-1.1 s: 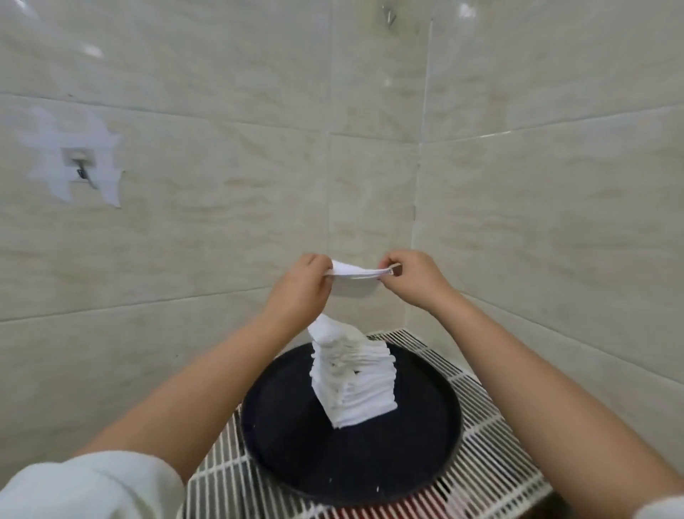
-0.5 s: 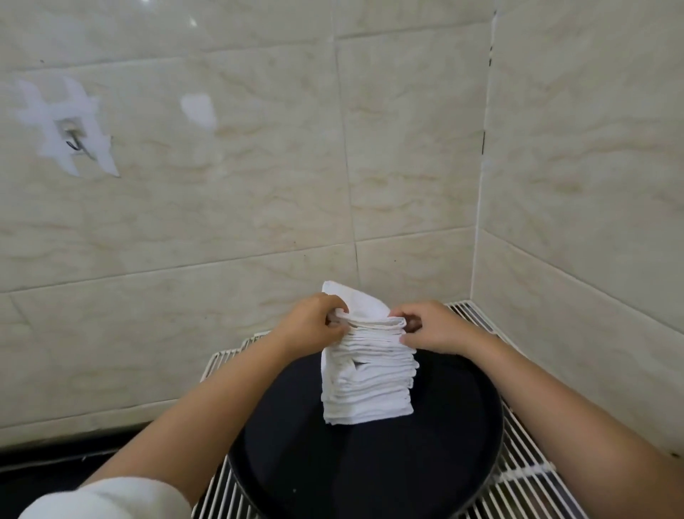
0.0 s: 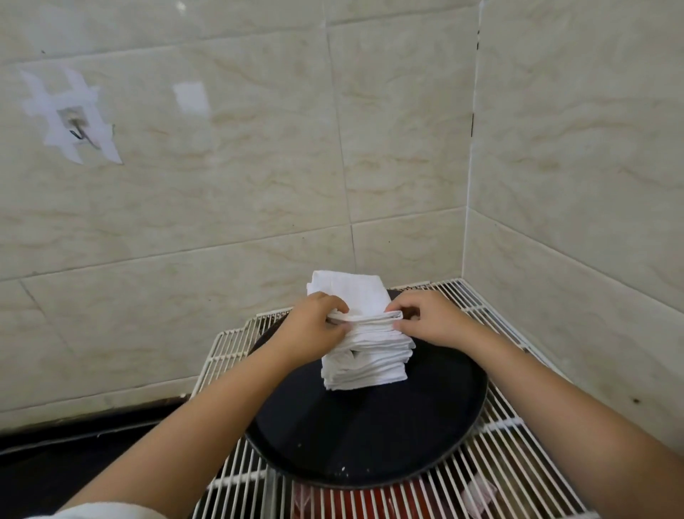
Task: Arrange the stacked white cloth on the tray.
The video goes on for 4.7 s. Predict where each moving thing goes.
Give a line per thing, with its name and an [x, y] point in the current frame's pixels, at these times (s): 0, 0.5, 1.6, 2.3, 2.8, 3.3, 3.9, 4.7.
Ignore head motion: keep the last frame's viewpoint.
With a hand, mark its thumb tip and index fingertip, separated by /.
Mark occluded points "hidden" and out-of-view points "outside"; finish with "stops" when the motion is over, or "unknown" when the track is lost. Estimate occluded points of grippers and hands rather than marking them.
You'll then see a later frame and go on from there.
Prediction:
folded white cloth: [352, 295] [351, 288] [347, 295] [345, 290] [341, 291] [354, 292] [353, 299] [355, 311]
left hand: [347, 318]/[347, 305] [335, 290]/[330, 303] [347, 356]/[320, 304] [340, 338]/[325, 320] [312, 295]/[313, 277] [339, 298]/[338, 305] [341, 326]/[345, 303] [341, 311]/[332, 307]
right hand: [390, 323]/[380, 318] [392, 313]/[405, 306] [357, 346]/[355, 316] [364, 332]/[357, 311] [357, 346]/[358, 329] [388, 312]/[394, 318] [375, 305]/[372, 316] [356, 296]/[354, 305]

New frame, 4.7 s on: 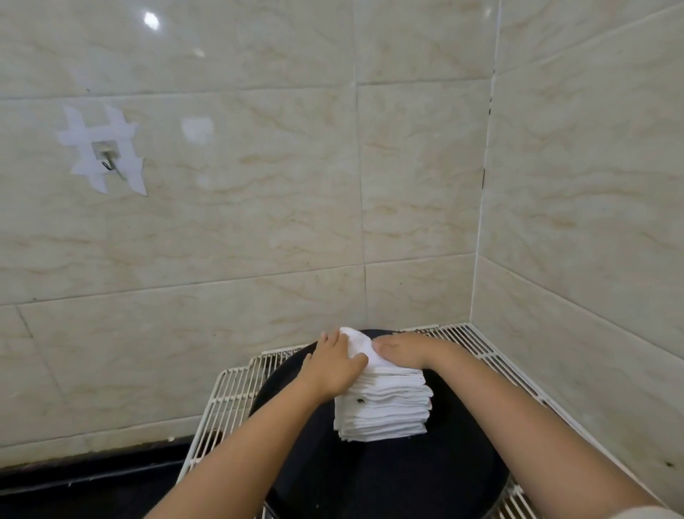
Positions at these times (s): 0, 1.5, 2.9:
folded white cloth: [371, 354] [360, 348] [367, 336]
stack of folded white cloths: [382, 397] [357, 394] [364, 387]
left hand: [360, 356]/[345, 349] [358, 334]/[369, 336] [343, 319]/[354, 319]
right hand: [373, 339]/[368, 348] [340, 355]/[355, 375] [374, 354]/[377, 326]

